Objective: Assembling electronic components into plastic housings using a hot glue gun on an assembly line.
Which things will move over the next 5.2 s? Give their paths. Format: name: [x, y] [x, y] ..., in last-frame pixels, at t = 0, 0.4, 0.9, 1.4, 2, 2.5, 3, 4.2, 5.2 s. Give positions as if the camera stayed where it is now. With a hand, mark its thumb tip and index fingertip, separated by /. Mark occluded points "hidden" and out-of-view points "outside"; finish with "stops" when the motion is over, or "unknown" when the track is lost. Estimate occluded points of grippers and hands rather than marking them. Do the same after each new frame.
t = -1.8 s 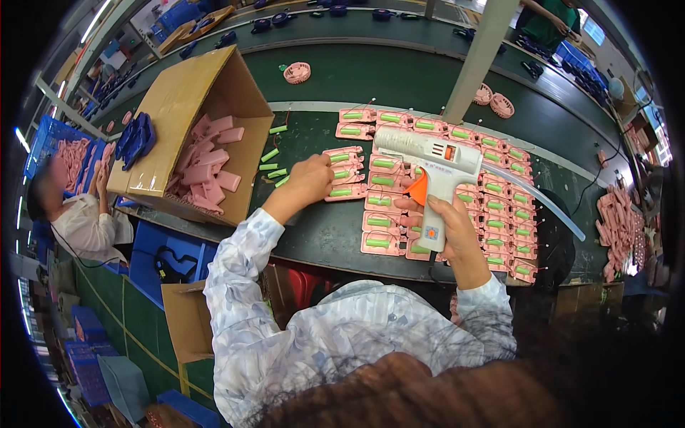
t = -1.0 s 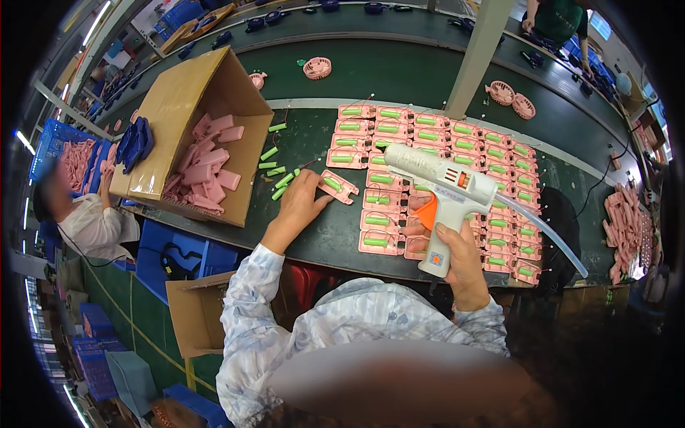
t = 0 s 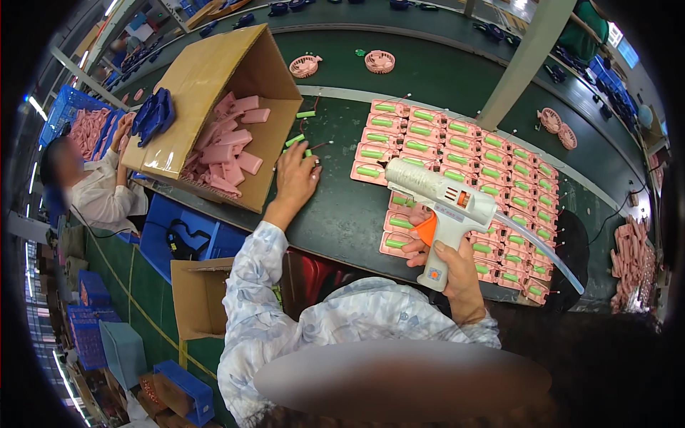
white hot glue gun: [447, 208] [452, 217] [444, 221] [466, 229] [524, 226] [458, 209] [451, 197] [464, 218] [511, 149]
bunch of green batteries: [301, 153] [311, 152] [302, 153] [285, 160] [292, 170] stops
black fabric bag: [573, 255] [573, 255] [573, 255] [573, 255] [573, 255] [573, 255] [571, 266] [594, 275] [594, 275]
left hand: [318, 170]/[315, 159] [329, 136]/[318, 109] [304, 158]/[302, 144] [294, 154]/[289, 130] [437, 264]/[445, 248] [449, 270]/[447, 247] [445, 264]/[443, 245] [460, 286]/[464, 279] [505, 218]/[500, 209]
right hand: [438, 241]/[426, 214] [439, 251]/[428, 226] [432, 254]/[425, 228] [455, 263]/[446, 238] [508, 257]/[500, 231] [463, 262]/[451, 247] [559, 246]/[561, 236] [494, 310]/[488, 307] [494, 319]/[501, 305]

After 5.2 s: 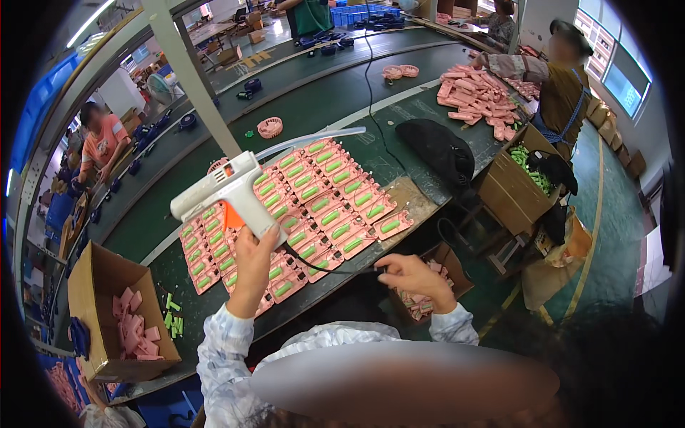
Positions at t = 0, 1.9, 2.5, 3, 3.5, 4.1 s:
white hot glue gun: [229, 188] [352, 145] [349, 148] [352, 151] [350, 150] [376, 142]
left hand: [272, 227]/[271, 223] [341, 154]/[338, 160] [331, 162]/[328, 166] [333, 168]/[329, 169] [330, 166]/[328, 159] [405, 322]/[418, 307]
right hand: [381, 280]/[378, 266] [406, 219]/[409, 208] [390, 238]/[391, 232] [386, 250]/[386, 243] [381, 253]/[379, 243] [382, 257]/[384, 241]

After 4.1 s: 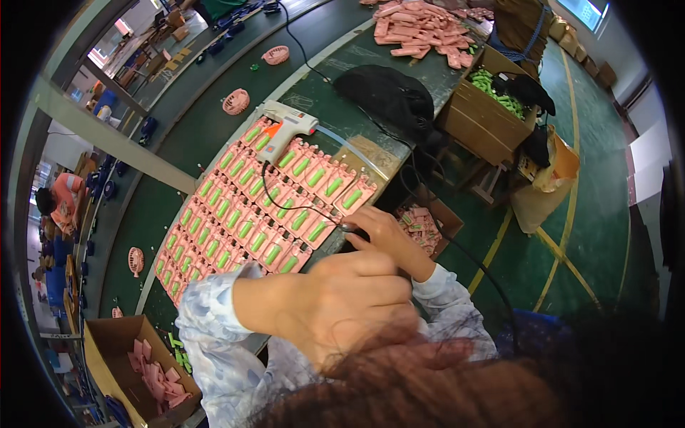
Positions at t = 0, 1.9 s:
left hand: [375, 349]/[387, 331] [150, 321]/[130, 318]
right hand: [351, 236]/[347, 219] [331, 250]/[306, 215]

